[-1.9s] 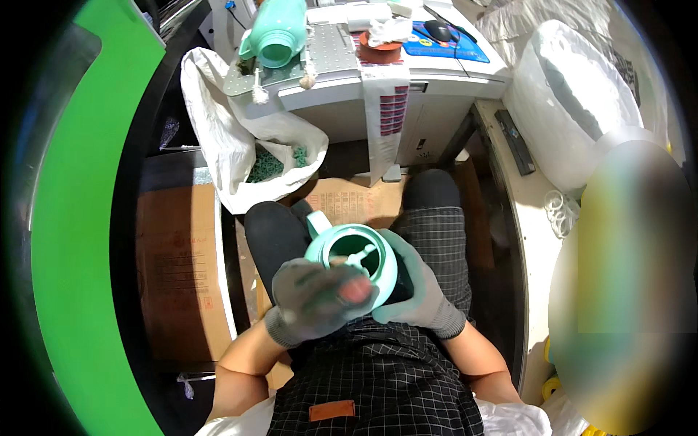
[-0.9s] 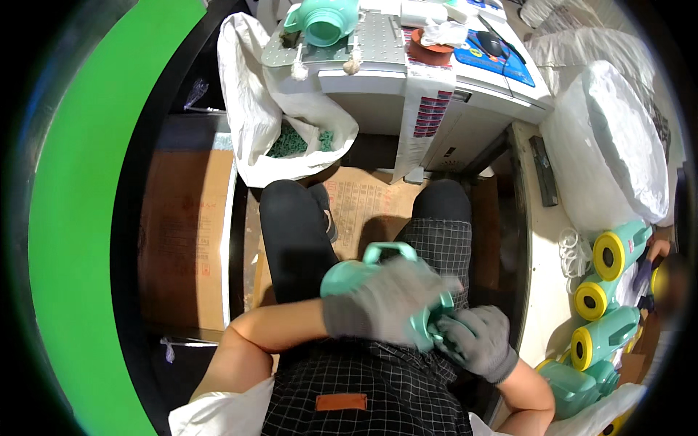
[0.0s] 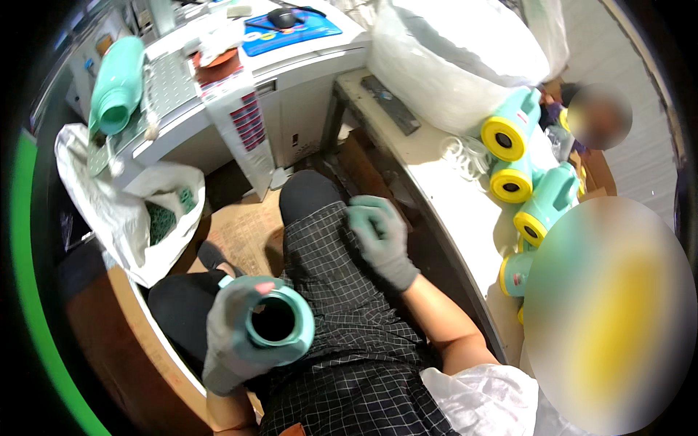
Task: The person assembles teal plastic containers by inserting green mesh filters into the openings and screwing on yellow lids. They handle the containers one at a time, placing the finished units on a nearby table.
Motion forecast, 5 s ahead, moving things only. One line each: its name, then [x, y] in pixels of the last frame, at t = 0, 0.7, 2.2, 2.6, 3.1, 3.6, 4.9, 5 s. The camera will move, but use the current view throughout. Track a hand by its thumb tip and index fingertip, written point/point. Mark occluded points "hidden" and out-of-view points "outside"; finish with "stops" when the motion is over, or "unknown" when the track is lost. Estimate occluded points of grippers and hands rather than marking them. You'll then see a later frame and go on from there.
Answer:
teal plastic jug with handle: [270, 319] [280, 305] [246, 341] [255, 341] [305, 320] [376, 191] [365, 197] [363, 199]
red and white barcode sticker: hidden hidden hidden hidden hidden hidden [296, 173] [321, 177]
thin white ring: hidden [443, 157] [288, 323] [289, 332] hidden hidden hidden hidden
left hand: [298, 347]/[265, 287] [313, 321]/[275, 256] [263, 299]/[263, 284] [274, 301]/[275, 282] [305, 297]/[303, 282] [231, 139]/[212, 140] [280, 176]/[282, 172] [305, 180]/[308, 176]
right hand: [352, 220]/[353, 211] [426, 166]/[428, 160] [290, 338]/[286, 317] [292, 348]/[293, 325] [369, 324]/[371, 271] [432, 255]/[442, 218] [387, 273]/[424, 234] [387, 272]/[423, 234]

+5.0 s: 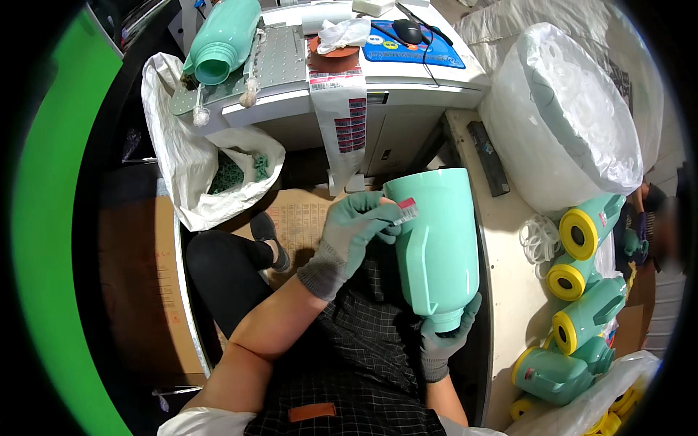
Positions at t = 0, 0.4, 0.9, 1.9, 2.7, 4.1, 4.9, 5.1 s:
teal plastic jug with handle: [435, 246] [431, 247] [446, 231] [208, 37] [223, 36] stops
teal plastic jug with handle: [224, 39] [224, 39] [224, 39] [245, 320] [295, 325] [298, 268] [306, 298] [307, 292]
round yellow lid: hidden hidden hidden hidden hidden [486, 254] [381, 294] [395, 285]
red and white barcode sticker: [405, 210] [404, 217] [448, 191] hidden hidden hidden hidden hidden
left hand: [388, 208]/[392, 204] [391, 215]/[392, 210] [274, 149]/[252, 131] [270, 315]/[250, 270] [257, 311]/[261, 258] [205, 259]/[217, 244] [230, 287]/[249, 277] [220, 285]/[233, 275]
right hand: [425, 317]/[472, 295] [411, 323]/[468, 297] [458, 301]/[487, 274] [214, 82]/[213, 42] [387, 182]/[405, 126] [511, 251]/[533, 222] [390, 322]/[395, 279] [444, 327]/[422, 268]

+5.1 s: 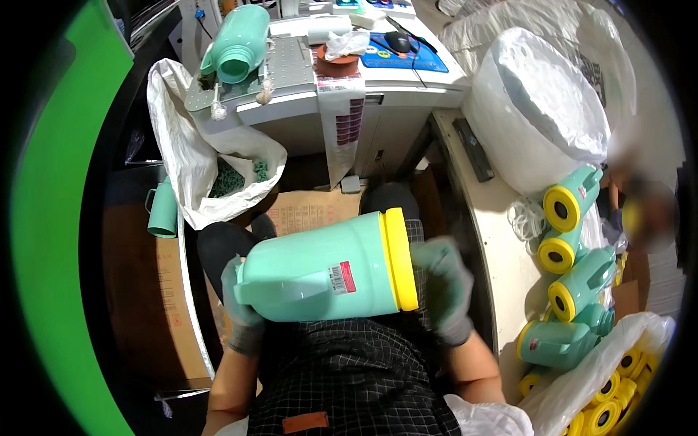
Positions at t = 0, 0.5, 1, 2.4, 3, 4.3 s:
teal plastic jug with handle: [318, 272] [326, 288] [338, 266] [535, 255] [602, 215] [602, 215]
round yellow lid: [400, 259] [419, 293] [426, 262] hidden [599, 230] [599, 230]
left hand: [233, 270]/[245, 261] [239, 258]/[256, 255] [245, 261]/[249, 242] [366, 308]/[370, 245] [355, 288]/[360, 243] [210, 252]/[193, 243]
right hand: [454, 272]/[428, 228] [529, 240]/[464, 175] [444, 318]/[445, 249] [539, 283]/[528, 261] [574, 254]/[569, 249] [343, 297]/[344, 293]

